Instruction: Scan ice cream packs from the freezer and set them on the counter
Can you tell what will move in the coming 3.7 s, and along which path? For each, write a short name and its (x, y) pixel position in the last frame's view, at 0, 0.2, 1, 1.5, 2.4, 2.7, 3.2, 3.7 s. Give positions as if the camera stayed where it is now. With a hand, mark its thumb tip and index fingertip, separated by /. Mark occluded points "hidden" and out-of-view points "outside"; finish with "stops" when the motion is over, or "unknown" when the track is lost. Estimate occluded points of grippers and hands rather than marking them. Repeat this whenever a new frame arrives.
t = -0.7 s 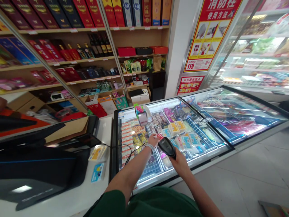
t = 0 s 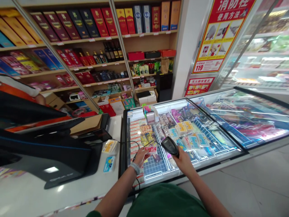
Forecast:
black handheld barcode scanner: (170, 146) (170, 147) (169, 147) (169, 146) (164, 149) stops
clear pack with pink label: (151, 150) (149, 152) (142, 152) (144, 145) (146, 138) stops
left hand: (149, 150)/(148, 148) (147, 151)/(145, 150) (146, 154)/(145, 149) (144, 148)/(143, 147) (145, 144)/(144, 140) stops
right hand: (175, 154)/(173, 149) (174, 155)/(172, 149) (174, 155)/(173, 151) (174, 155)/(173, 151) (170, 157)/(167, 150) (170, 157)/(166, 150) (170, 158)/(166, 150) (169, 158)/(166, 152)

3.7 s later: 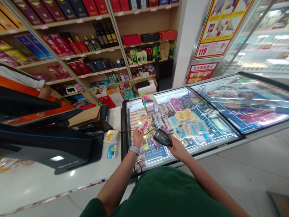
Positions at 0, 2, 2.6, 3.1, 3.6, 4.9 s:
black handheld barcode scanner: (162, 137) (160, 137) (161, 137) (162, 137) (162, 137) (168, 135)
clear pack with pink label: (144, 126) (110, 153) stops
left hand: (144, 131)/(143, 128) (111, 157)/(105, 157) (115, 157)/(108, 157) (116, 156)/(103, 156) (118, 153)/(105, 151) (146, 135)/(141, 127)
right hand: (168, 144)/(165, 139) (167, 144)/(164, 139) (167, 144)/(164, 138) (168, 144)/(164, 139) (167, 144)/(165, 138) (172, 142)/(171, 137)

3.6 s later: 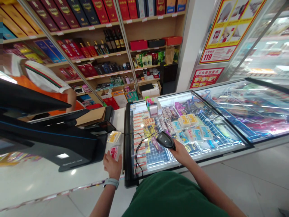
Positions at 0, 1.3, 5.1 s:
black handheld barcode scanner: (165, 140) (171, 139) (174, 138)
clear pack with blue label: (176, 125) (176, 125) (159, 136)
left hand: (120, 154)/(109, 151) (149, 138)/(145, 129) (157, 138)/(155, 134)
right hand: (170, 148)/(168, 142) (176, 147)/(174, 141) (178, 147)/(177, 141)

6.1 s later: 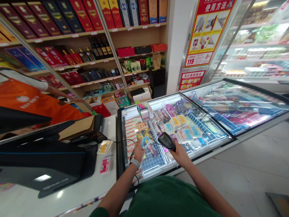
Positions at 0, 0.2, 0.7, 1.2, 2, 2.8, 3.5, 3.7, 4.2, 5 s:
black handheld barcode scanner: (166, 142) (166, 142) (165, 142) (164, 141) (162, 142) (158, 138) (154, 141) (153, 143) (153, 143) (152, 145)
clear pack with blue label: (146, 142) (145, 142) (144, 139) (144, 134) (145, 133) (143, 131) (141, 130) (140, 130) (140, 131) (113, 151)
right hand: (171, 149)/(169, 143) (171, 149)/(169, 144) (170, 148)/(168, 144) (169, 149)/(167, 144) (168, 151)/(165, 145) (164, 146)/(162, 140) (161, 148)/(158, 144) (162, 150)/(157, 144) (161, 151)/(156, 144) (159, 152)/(156, 147)

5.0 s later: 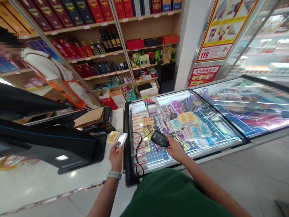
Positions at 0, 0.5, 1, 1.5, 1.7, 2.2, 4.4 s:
clear pack with blue label: (121, 140) (109, 153) (112, 154) (112, 154) (113, 153) (110, 152) (110, 152)
left hand: (123, 145)/(119, 143) (114, 157)/(108, 156) (116, 158)/(108, 156) (118, 156)/(105, 155) (121, 155)/(109, 151) (135, 147)/(128, 140) unknown

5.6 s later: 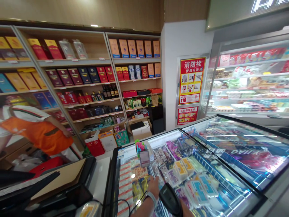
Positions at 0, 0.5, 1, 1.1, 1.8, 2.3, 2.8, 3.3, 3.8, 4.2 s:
black handheld barcode scanner: hidden (168, 201) (166, 203) (165, 203) (163, 211) (159, 215) outside stops
clear pack with blue label: hidden (152, 190) (140, 204) (139, 206) (132, 206) (130, 198) (131, 201) (132, 199) (133, 199) (130, 201)

